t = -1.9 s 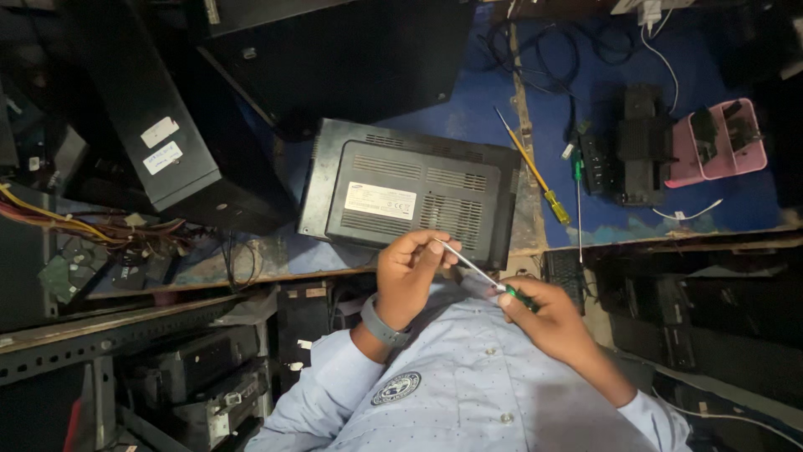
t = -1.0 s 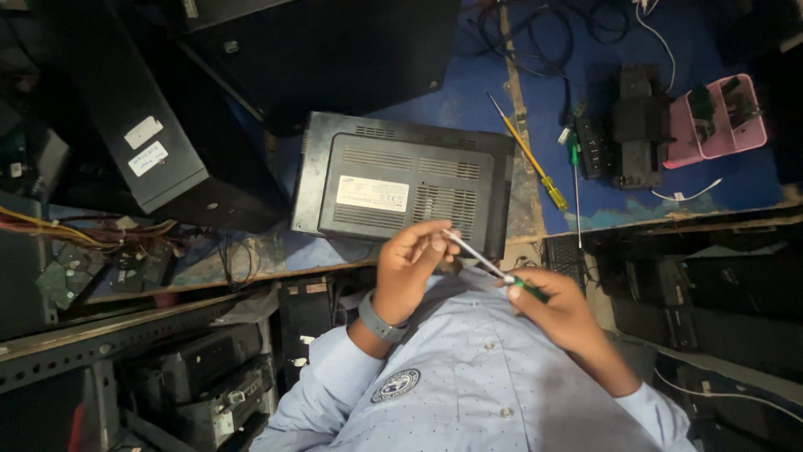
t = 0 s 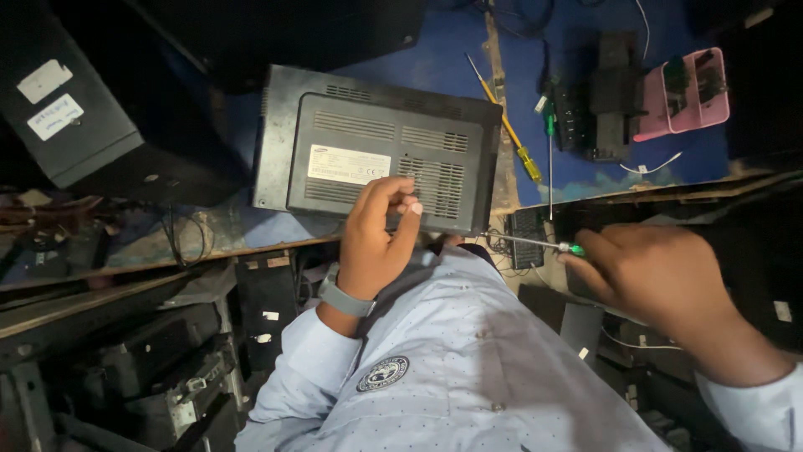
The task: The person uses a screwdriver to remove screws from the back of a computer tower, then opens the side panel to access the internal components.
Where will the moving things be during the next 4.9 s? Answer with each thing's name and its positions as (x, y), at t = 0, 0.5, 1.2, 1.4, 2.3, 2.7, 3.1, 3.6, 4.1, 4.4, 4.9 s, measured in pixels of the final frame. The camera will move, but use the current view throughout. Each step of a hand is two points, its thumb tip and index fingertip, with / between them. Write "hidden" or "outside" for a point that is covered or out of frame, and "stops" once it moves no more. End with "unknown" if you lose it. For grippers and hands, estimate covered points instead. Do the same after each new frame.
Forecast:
green-handled screwdriver: (558, 246) (554, 246) (552, 244) (553, 244) (549, 243) (541, 244) (533, 238) (526, 231) (518, 222) (518, 215) (503, 205)
left hand: (416, 205)/(410, 180) (417, 208)/(413, 181) (420, 207)/(416, 180) (421, 208)/(417, 181) (424, 209)/(420, 182) (427, 212)/(425, 185) (475, 230)/(482, 215) (496, 234)/(494, 222) (491, 228)/(496, 221) (495, 232)/(493, 217) (488, 223)/(480, 226)
right hand: (566, 262)/(596, 255) (564, 259)/(594, 252) (562, 259)/(593, 252) (561, 259)/(593, 251) (567, 262)/(569, 238) (560, 265)/(567, 240) (553, 259)/(566, 241) (531, 239)/(531, 229) (536, 246)/(526, 210) (520, 231)/(537, 190) (502, 218)/(499, 178)

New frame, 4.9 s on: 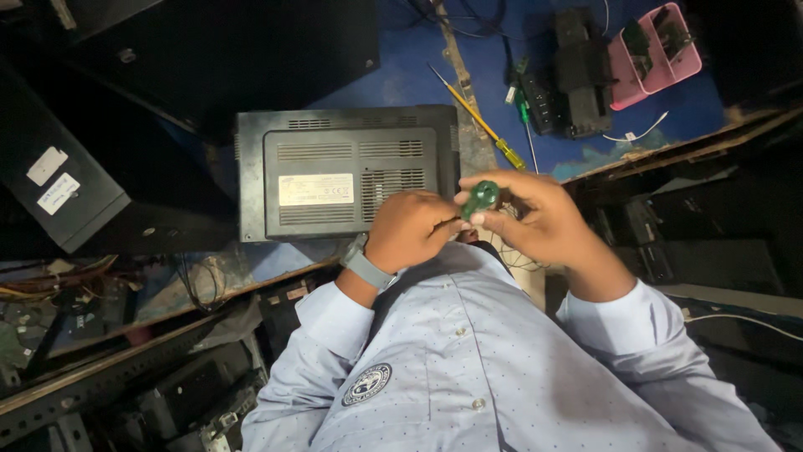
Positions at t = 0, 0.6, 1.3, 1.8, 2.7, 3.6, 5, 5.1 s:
left hand: (466, 226)/(461, 231) (462, 223)/(461, 219) (464, 236)/(455, 217) (465, 234)/(460, 212) (452, 227)/(447, 226) (461, 228)/(460, 207) (460, 223)/(453, 208) (457, 221)/(451, 211)
right hand: (475, 220)/(468, 183) (472, 232)/(465, 197) (457, 230)/(462, 200) (458, 230)/(462, 195) (464, 232)/(452, 197) (436, 225)/(479, 202) (454, 224)/(465, 198) (450, 222)/(464, 195)

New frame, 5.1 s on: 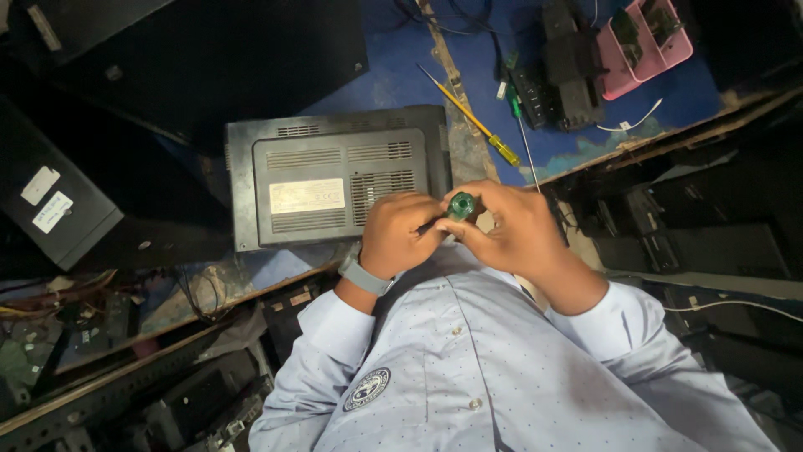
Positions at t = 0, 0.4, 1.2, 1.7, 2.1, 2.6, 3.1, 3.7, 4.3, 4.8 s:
green-handled screwdriver: (458, 208) (460, 216) (560, 216) (559, 227) (492, 236) (415, 280) (405, 286) (406, 289) stops
left hand: (449, 223)/(443, 214) (447, 229)/(447, 218) (171, 2)/outside (149, 17)/(142, 16) (280, 169)/(286, 160) (322, 248)/(329, 237) (329, 257)/(341, 248) (332, 263)/(342, 254) (327, 268)/(332, 264) (332, 267)/(340, 265)
right hand: (441, 224)/(453, 198) (438, 222)/(458, 205) (584, 235)/(599, 229) (590, 242)/(597, 239) (536, 238)/(530, 242) (447, 302)/(435, 282) (443, 304)/(431, 286) (446, 301)/(432, 288) (451, 295)/(435, 288) (452, 296)/(436, 288)

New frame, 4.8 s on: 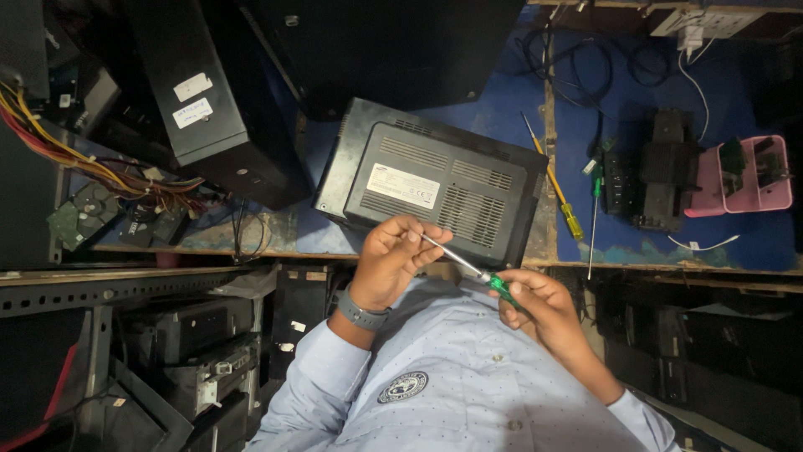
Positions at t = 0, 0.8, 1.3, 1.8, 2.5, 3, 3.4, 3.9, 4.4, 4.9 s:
green-handled screwdriver: (477, 272) (489, 276) (492, 243) (500, 246) (572, 181) (609, 270) (559, 283) (549, 266) (507, 237) (407, 228)
black Samsung printer: (433, 185) (433, 185) (433, 185) (430, 164) (453, 139) (459, 137) (587, 208) stops
left hand: (417, 232)/(425, 232) (399, 227)/(411, 206) (339, 235)/(344, 225) (329, 202)/(313, 192) (391, 235)/(361, 224) (374, 245)/(349, 228) (361, 301)/(360, 299) (371, 359)/(370, 367) (360, 313)/(358, 312) (333, 245)/(333, 246)
right hand: (516, 286)/(498, 276) (513, 288)/(495, 284) (512, 261)/(496, 252) (518, 259)/(505, 248) (592, 199)/(583, 188) (626, 289)/(615, 277) (579, 300)/(569, 286) (568, 281)/(558, 265) (479, 254)/(489, 271) (402, 239)/(412, 234)

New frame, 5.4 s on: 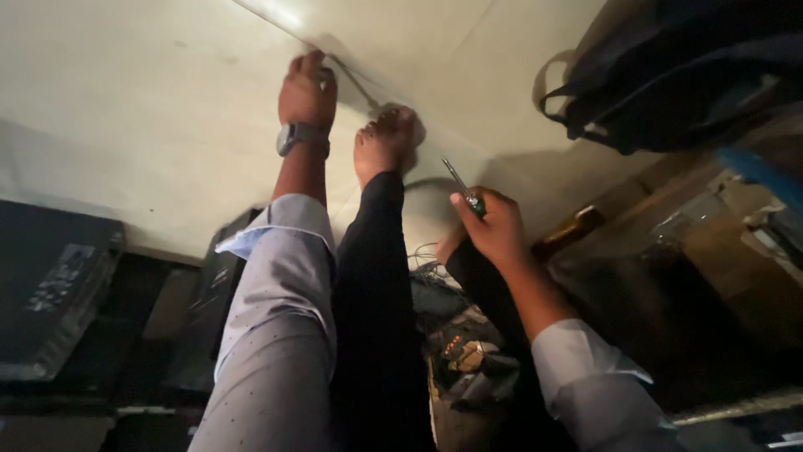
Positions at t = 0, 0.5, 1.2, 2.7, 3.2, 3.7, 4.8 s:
green-handled screwdriver: (467, 193) (470, 197) (496, 231) (514, 231) (501, 244) (495, 248) (481, 241)
left hand: (328, 77)/(322, 56) (338, 104)/(336, 104) (405, 191)/(406, 180) (448, 188)/(457, 179) (440, 196)/(448, 185) (438, 194)/(447, 184) (431, 198)/(439, 190)
right hand: (454, 198)/(466, 204) (456, 206)/(469, 209) (489, 246)/(490, 244) (519, 248)/(519, 226) (508, 262)/(505, 242) (504, 262)/(502, 244) (491, 258)/(486, 248)

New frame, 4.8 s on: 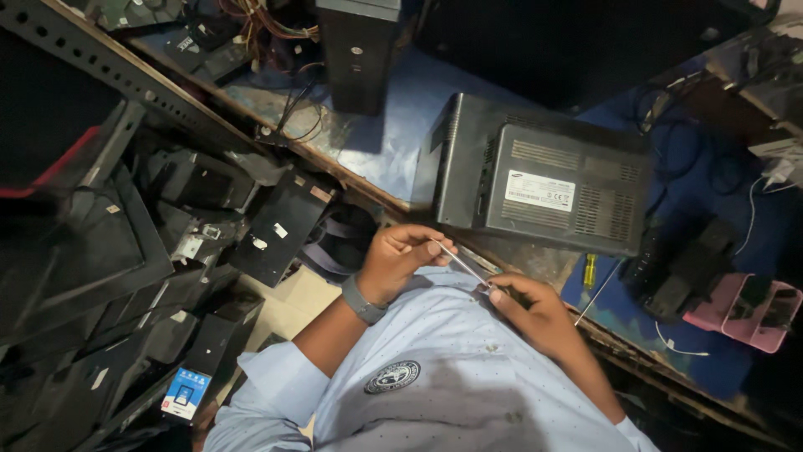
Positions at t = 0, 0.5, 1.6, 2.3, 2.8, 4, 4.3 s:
green-handled screwdriver: (483, 281) (487, 277) (513, 216) (505, 211) (508, 207) (502, 204) (489, 208)
left hand: (435, 246)/(441, 238) (439, 240)/(448, 231) (429, 212)/(421, 194) (433, 206)/(429, 196) (436, 203)/(431, 193) (447, 205)/(444, 191) (448, 204)/(445, 194)
right hand: (493, 296)/(487, 287) (498, 292)/(492, 282) (534, 234)/(534, 207) (527, 221)/(536, 202) (529, 224)/(533, 196) (546, 211)/(523, 186) (543, 214)/(504, 187)

